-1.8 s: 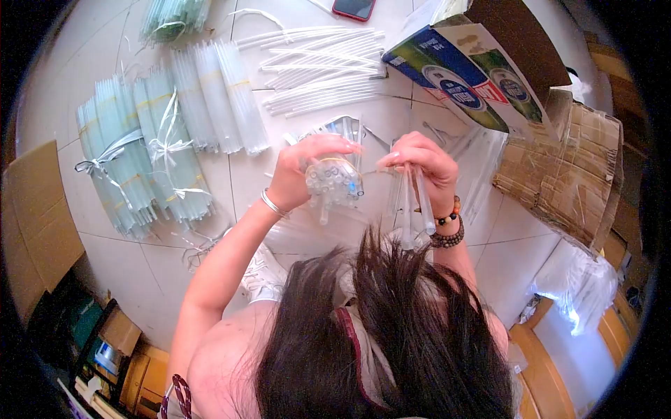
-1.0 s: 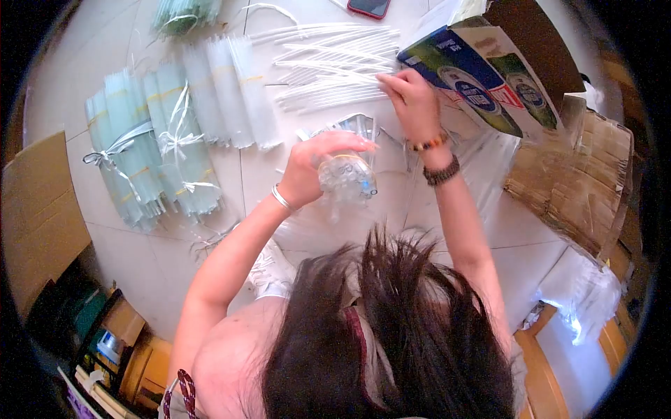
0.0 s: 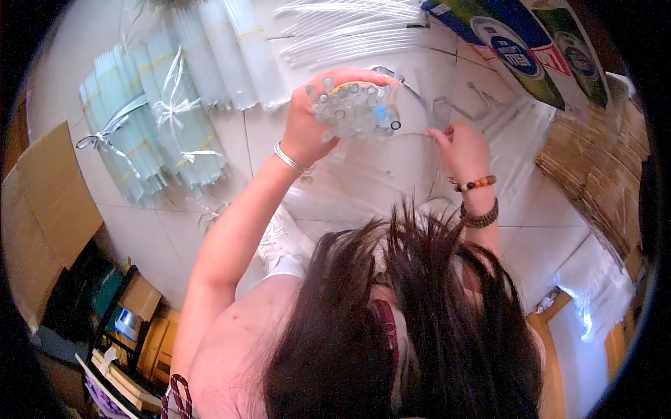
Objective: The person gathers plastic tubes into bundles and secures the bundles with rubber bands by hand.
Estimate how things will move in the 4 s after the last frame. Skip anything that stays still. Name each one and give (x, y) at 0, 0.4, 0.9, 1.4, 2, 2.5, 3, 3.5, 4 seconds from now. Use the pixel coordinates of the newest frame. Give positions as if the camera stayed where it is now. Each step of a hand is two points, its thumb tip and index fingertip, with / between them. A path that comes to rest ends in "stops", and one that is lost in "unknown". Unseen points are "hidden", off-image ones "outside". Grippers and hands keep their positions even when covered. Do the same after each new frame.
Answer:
bundle of clear plastic tubes: (356, 111) (360, 112) (340, 145) (374, 136) (381, 130) (380, 132) (386, 139) stops
yellow rubber band: (353, 84) (353, 83) (344, 112) (371, 104) (376, 102) (377, 105) (383, 113) (390, 115) (389, 116)
left hand: (371, 106)/(382, 82) (369, 105)/(381, 82) (370, 128)/(371, 104) (386, 124)/(389, 100) (390, 127)/(392, 98) (391, 128)/(396, 103) (395, 132)/(403, 106) (396, 135)/(402, 104) (395, 135)/(401, 99)
right hand: (431, 127)/(447, 135) (413, 114)/(414, 77) (386, 133)/(381, 95) (396, 132)/(389, 101) (460, 162)/(462, 129) (432, 159)/(435, 133) (444, 162)/(437, 140) (426, 167)/(429, 149) (420, 170)/(418, 156)

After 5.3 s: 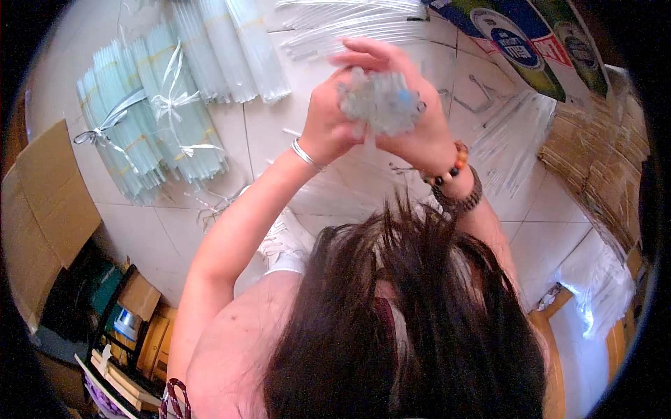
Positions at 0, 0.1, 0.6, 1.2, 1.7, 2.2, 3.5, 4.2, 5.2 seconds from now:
bundle of clear plastic tubes: (379, 102) (375, 87) (376, 134) (289, 121) (288, 199) (310, 206) (226, 70) (168, 76) (253, 189)
pair of clear tubes: hidden hidden hidden hidden hidden hidden (576, 165) outside outside
yellow rubber band: hidden hidden hidden (344, 130) (281, 147) (292, 166) hidden hidden (243, 126)
left hand: (384, 116)/(384, 83) (381, 110)/(376, 76) (373, 140)/(370, 79) (362, 179)/(363, 150) (317, 157)/(313, 129) (316, 152)/(306, 121) (287, 114)/(275, 100) (253, 124)/(223, 98) (287, 157)/(275, 120)
right hand: (347, 120)/(356, 47) (338, 110)/(345, 53) (341, 176)/(319, 87) (388, 155)/(401, 44) (385, 213)/(388, 148) (396, 209)/(392, 165) unknown

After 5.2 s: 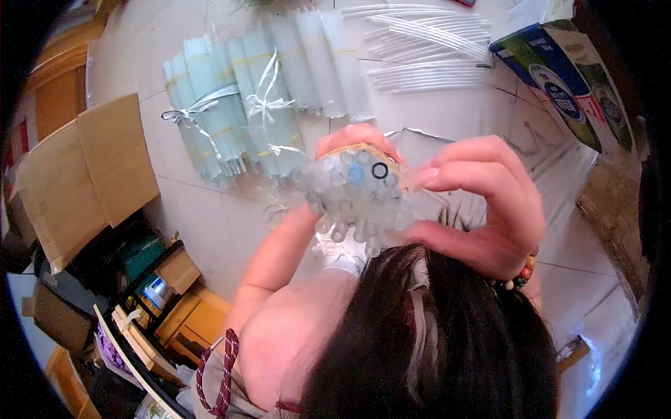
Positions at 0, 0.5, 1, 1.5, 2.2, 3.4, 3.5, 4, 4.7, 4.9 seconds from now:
bundle of clear plastic tubes: (359, 194) (379, 176) (390, 199) (385, 222) (392, 207) (512, 93) (532, 96) (620, 199) (588, 198) (505, 126)
silver ribbon: (425, 134) (425, 134) (425, 134) (425, 134) (425, 134) (456, 156) (458, 155) (450, 133) (473, 145) (473, 145)
yellow rubber band: (359, 147) (342, 145) (362, 163) (367, 193) (368, 178) hidden hidden hidden hidden (527, 85)
left hand: (388, 176)/(383, 147) (373, 156)/(362, 135) (388, 155)/(362, 137) (396, 176)/(377, 150) (400, 170)/(381, 145) (427, 147)/(426, 119) (422, 147)/(419, 125) (383, 124)/(380, 127) (419, 145)/(419, 87) (479, 201)/(485, 148)
right hand: (412, 225)/(431, 182) (424, 200)/(440, 157) (431, 200)/(437, 167) (420, 232)/(427, 214) (433, 212)/(438, 188) (491, 84)/(484, 66) (510, 90)/(503, 69) unknown

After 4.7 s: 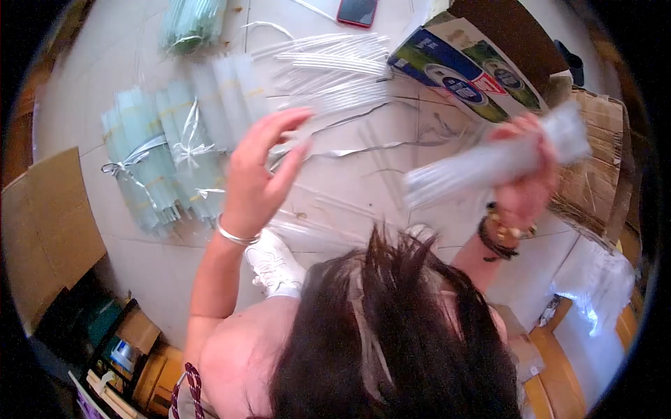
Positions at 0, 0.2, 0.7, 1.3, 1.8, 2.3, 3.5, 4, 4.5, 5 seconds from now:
bundle of clear plastic tubes: (493, 162) (389, 125) (325, 134) (331, 135) (327, 139) (331, 140) (276, 142) (270, 149) stops
yellow rubber band: hidden (403, 84) (329, 114) (344, 119) (338, 116) (345, 115) (351, 149) (329, 153) (339, 148) (335, 145)
left hand: (312, 162)/(305, 112) (376, 196)/(379, 150) (336, 200)/(334, 176) (323, 191)/(314, 162) (322, 196)/(312, 163) (312, 188)/(300, 162) (310, 191)/(314, 157) (306, 197)/(311, 152) (301, 194)/(311, 149) (302, 203)/(308, 150)
right hand: (552, 158)/(536, 120) (384, 111)/(367, 103) (353, 143)/(368, 118) (348, 152)/(358, 135) (333, 153)/(350, 134) (356, 146)/(372, 122) (355, 150)/(345, 139) (343, 153)/(334, 141) (365, 141)/(355, 142) (344, 145)/(330, 121)

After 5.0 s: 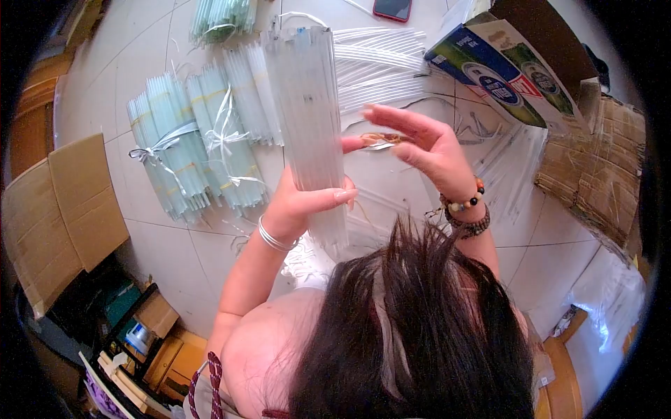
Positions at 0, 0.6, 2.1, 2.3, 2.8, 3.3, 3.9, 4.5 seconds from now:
bundle of clear plastic tubes: (312, 136) (313, 138) (366, 182) (324, 137) (346, 153) (343, 128) (342, 116) (362, 128)
yellow rubber band: (382, 138) (379, 147) hidden hidden (432, 114) (350, 155) (341, 116) (367, 133)
left hand: (348, 195)/(353, 141) (349, 196)/(362, 146) (330, 227)/(335, 200) (335, 201)/(340, 170) (330, 212)/(337, 170) (337, 185)/(338, 156) (311, 153)/(307, 116) (303, 154)/(324, 121)
right hand: (391, 139)/(377, 113) (454, 114)/(454, 123) (411, 233)/(364, 126) (402, 241)/(391, 225) (457, 187)/(378, 68) (364, 213)/(357, 187) (428, 113)/(377, 85) (405, 104)/(393, 101)

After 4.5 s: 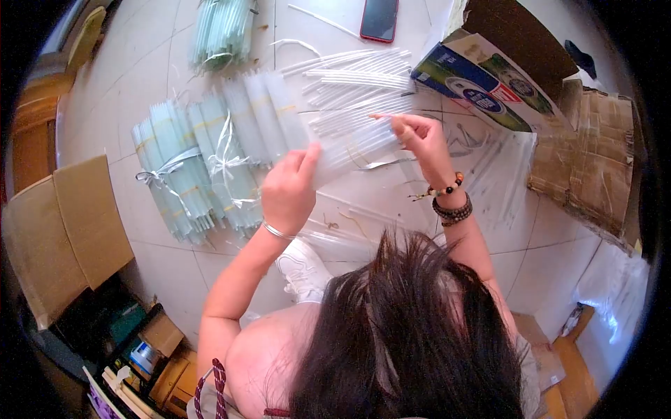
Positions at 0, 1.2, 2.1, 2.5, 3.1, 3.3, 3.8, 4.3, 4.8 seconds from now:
bundle of clear plastic tubes: (351, 150) (312, 223) (166, 308) (175, 328) (153, 236) (183, 196) (231, 176) (224, 195) (266, 203)
yellow rubber band: (356, 154) hidden (173, 309) (181, 330) (178, 270) (202, 246) (243, 237) hidden hidden
yellow rubber band: hidden hidden hidden hidden (157, 194) (197, 173) (257, 158) hidden hidden
left hand: (299, 176)/(316, 145) (214, 190)/(230, 166) (133, 303)/(137, 285) (145, 324)/(148, 311) (139, 232)/(156, 210) (173, 190)/(199, 169) (220, 165)/(248, 162) (239, 202)/(246, 185) (271, 210)/(271, 187)
right hand: (388, 124)/(378, 122) (343, 254)/(335, 232) (261, 260)/(260, 259) (250, 271)/(248, 268) (158, 195)/(160, 184) (192, 167)/(192, 150) (270, 132)/(282, 134) (302, 120)/(313, 124) (271, 263)/(211, 196)

